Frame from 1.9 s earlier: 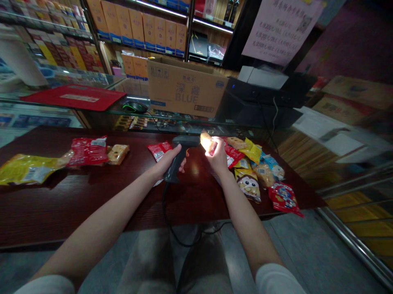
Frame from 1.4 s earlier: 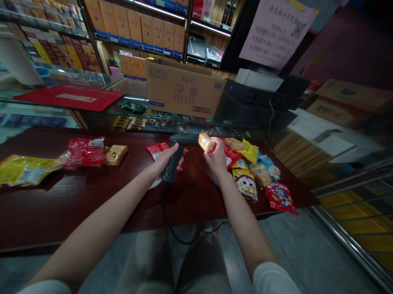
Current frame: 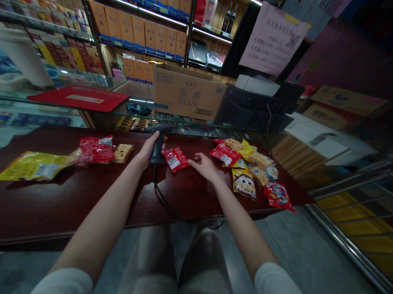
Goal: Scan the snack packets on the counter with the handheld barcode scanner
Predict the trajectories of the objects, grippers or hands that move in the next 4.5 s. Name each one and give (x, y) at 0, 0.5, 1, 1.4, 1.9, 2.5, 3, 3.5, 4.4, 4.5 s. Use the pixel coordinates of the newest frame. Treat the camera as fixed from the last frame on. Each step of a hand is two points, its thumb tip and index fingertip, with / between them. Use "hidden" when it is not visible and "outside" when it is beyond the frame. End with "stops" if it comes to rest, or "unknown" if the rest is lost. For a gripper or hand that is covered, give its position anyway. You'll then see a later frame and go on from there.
black handheld barcode scanner: (158, 147) (162, 146) (179, 153) (170, 147) (147, 132) (155, 130) (187, 141) (162, 130) (185, 131) (187, 131)
red snack packet: (176, 159) (202, 144) (206, 141) (211, 139) (220, 136) (223, 137) (239, 142) (234, 144) stops
clear-wrapped golden pastry: (123, 152) (123, 152) (123, 152) (123, 152) (123, 152) (123, 152) (166, 155) (190, 151) stops
red snack packet: (96, 150) (96, 150) (96, 150) (96, 150) (96, 150) (96, 150) (154, 153) (179, 161) stops
left hand: (160, 130)/(168, 138) (165, 131)/(171, 140) (185, 142)/(186, 155) (181, 144)/(178, 148) (151, 134)/(155, 135) (155, 129)/(167, 135) (191, 139)/(198, 146) (163, 130)/(172, 136) (186, 129)/(192, 134) (188, 129)/(193, 133)
right hand: (187, 161)/(193, 157) (206, 147)/(210, 146) (207, 147)/(212, 141) (212, 145)/(217, 140) (223, 145)/(231, 139) (233, 146)/(241, 140) (244, 152)/(252, 144) (239, 151)/(246, 143) stops

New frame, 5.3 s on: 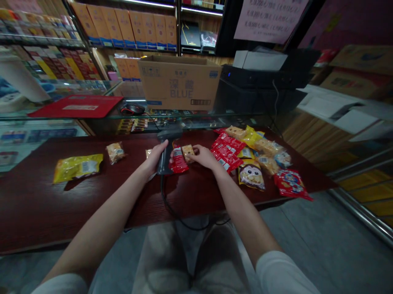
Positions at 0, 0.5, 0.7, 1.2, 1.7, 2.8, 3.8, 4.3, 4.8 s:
black handheld barcode scanner: (165, 152) (170, 153) (170, 152) (174, 155) (175, 156) (152, 151) (173, 154) (173, 154) (155, 149)
clear-wrapped golden pastry: (189, 153) (210, 135) (215, 137) (206, 140) (199, 146) (253, 167) stops
red snack packet: (178, 160) (178, 160) (178, 160) (178, 160) (178, 160) (168, 159) (203, 135) (197, 136) (233, 129)
clear-wrapped golden pastry: (149, 154) (149, 154) (149, 154) (149, 154) (149, 154) (149, 154) (149, 154) (149, 154) (159, 155)
left hand: (171, 138)/(175, 146) (176, 144)/(175, 153) (176, 144)/(176, 153) (179, 146)/(182, 155) (181, 147)/(181, 159) (153, 130)/(162, 141) (177, 143)/(183, 154) (175, 142)/(181, 154) (162, 136)/(163, 148)
right hand: (187, 155)/(191, 149) (213, 137)/(210, 134) (219, 129)/(211, 132) (208, 138)/(205, 135) (199, 144)/(196, 140) (172, 163)/(180, 158) (203, 144)/(210, 128) (199, 147)/(203, 130) (231, 136)/(245, 120)

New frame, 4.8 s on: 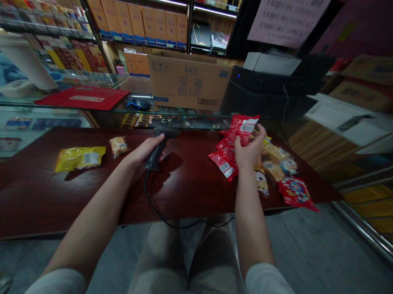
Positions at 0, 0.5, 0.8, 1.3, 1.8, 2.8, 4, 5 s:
black handheld barcode scanner: (160, 146) (162, 145) (172, 147) (154, 139) (174, 151) (136, 133) (135, 132) (136, 138)
red snack packet: (243, 131) (247, 146) (249, 156) stops
clear-wrapped golden pastry: (163, 155) (173, 156) (179, 157) (186, 150) (207, 136) (236, 135) (214, 143) (214, 143)
clear-wrapped golden pastry: (119, 146) (119, 146) (119, 146) (119, 146) (119, 146) (119, 146) hidden (148, 145)
left hand: (168, 133)/(167, 145) (165, 131)/(169, 144) (171, 133)/(180, 146) (151, 124)/(163, 136) (177, 140)/(182, 152) (142, 126)/(143, 131) (141, 128)/(144, 132) (140, 131)/(146, 137)
right hand: (238, 138)/(254, 123) (241, 137)/(246, 129) (187, 158)/(188, 147) (188, 160)/(189, 149) (205, 148)/(208, 133) (230, 140)/(241, 133) (224, 142)/(230, 130) (212, 144)/(214, 135)

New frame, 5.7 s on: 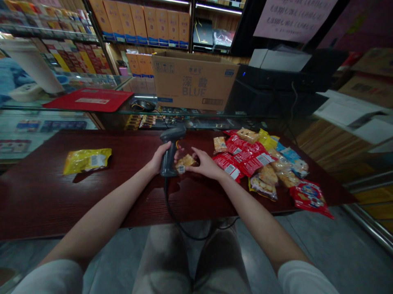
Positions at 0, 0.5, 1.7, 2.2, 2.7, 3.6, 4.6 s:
black handheld barcode scanner: (170, 149) (164, 149) (165, 148) (125, 140) (128, 141) (163, 143) (173, 150)
clear-wrapped golden pastry: (186, 163) (192, 159) (223, 138) (235, 141) (229, 148) stops
yellow snack packet: (87, 160) (87, 160) (87, 160) (87, 160) (87, 160) (161, 163) (188, 164)
left hand: (172, 141)/(178, 149) (167, 140)/(174, 146) (169, 142)/(172, 150) (130, 129)/(136, 138) (137, 126)/(149, 133) (166, 133)/(174, 141) (176, 139)/(182, 147)
right hand: (186, 167)/(188, 149) (191, 167)/(194, 154) (217, 142)/(224, 136) (238, 141)/(247, 130) (238, 140)/(246, 131) (205, 150)/(203, 147) (191, 173)/(187, 152)

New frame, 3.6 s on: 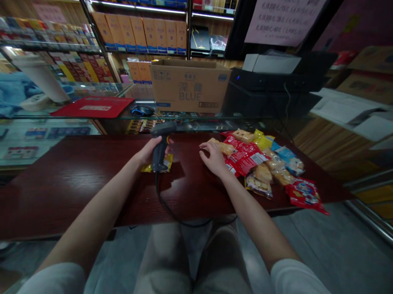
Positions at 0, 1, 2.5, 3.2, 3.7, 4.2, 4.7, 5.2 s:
black handheld barcode scanner: (161, 145) (170, 152) (185, 163) (182, 159) (187, 155) (192, 156) (248, 159) (250, 165)
clear-wrapped golden pastry: (212, 143) (212, 143) (212, 143) (212, 143) (212, 143) (212, 143) (211, 146) (201, 145)
yellow snack packet: (158, 164) (184, 165) (211, 136) (251, 130) (247, 134) stops
left hand: (163, 136)/(171, 144) (172, 142)/(179, 149) (188, 152)/(193, 162) (183, 149)/(191, 157) (188, 151)/(189, 153) (192, 157)/(187, 153) (206, 150)/(198, 143) unknown
right hand: (202, 151)/(199, 149) (189, 174)/(185, 154) (217, 137)/(211, 133) (248, 130)/(253, 130) (235, 137)/(245, 128) (193, 172)/(186, 158) (250, 160)/(243, 161) (255, 162)/(243, 165)

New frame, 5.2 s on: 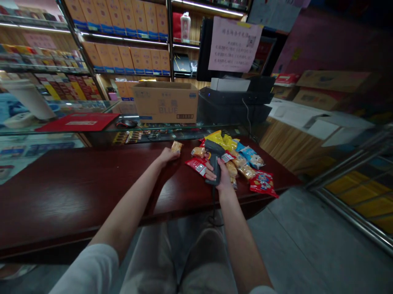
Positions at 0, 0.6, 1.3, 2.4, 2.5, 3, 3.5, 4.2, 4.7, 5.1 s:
black handheld barcode scanner: (214, 161) (201, 168) (205, 158) (218, 155) (217, 155) (214, 157) (213, 155) (206, 159) (205, 160) (208, 159)
clear-wrapped golden pastry: (178, 149) (164, 148) (160, 149) (132, 163) stops
clear-wrapped golden pastry: (198, 152) (198, 152) (198, 152) (198, 152) (198, 152) (198, 152) (197, 151) (184, 149) stops
right hand: (216, 157)/(210, 162) (198, 168)/(201, 173) (205, 157)/(206, 164) (220, 155)/(216, 157) (219, 154)/(215, 158) (216, 156)/(212, 158) (215, 156)/(211, 158) (204, 159)/(206, 162) (201, 161)/(206, 165) (205, 159)/(207, 163)

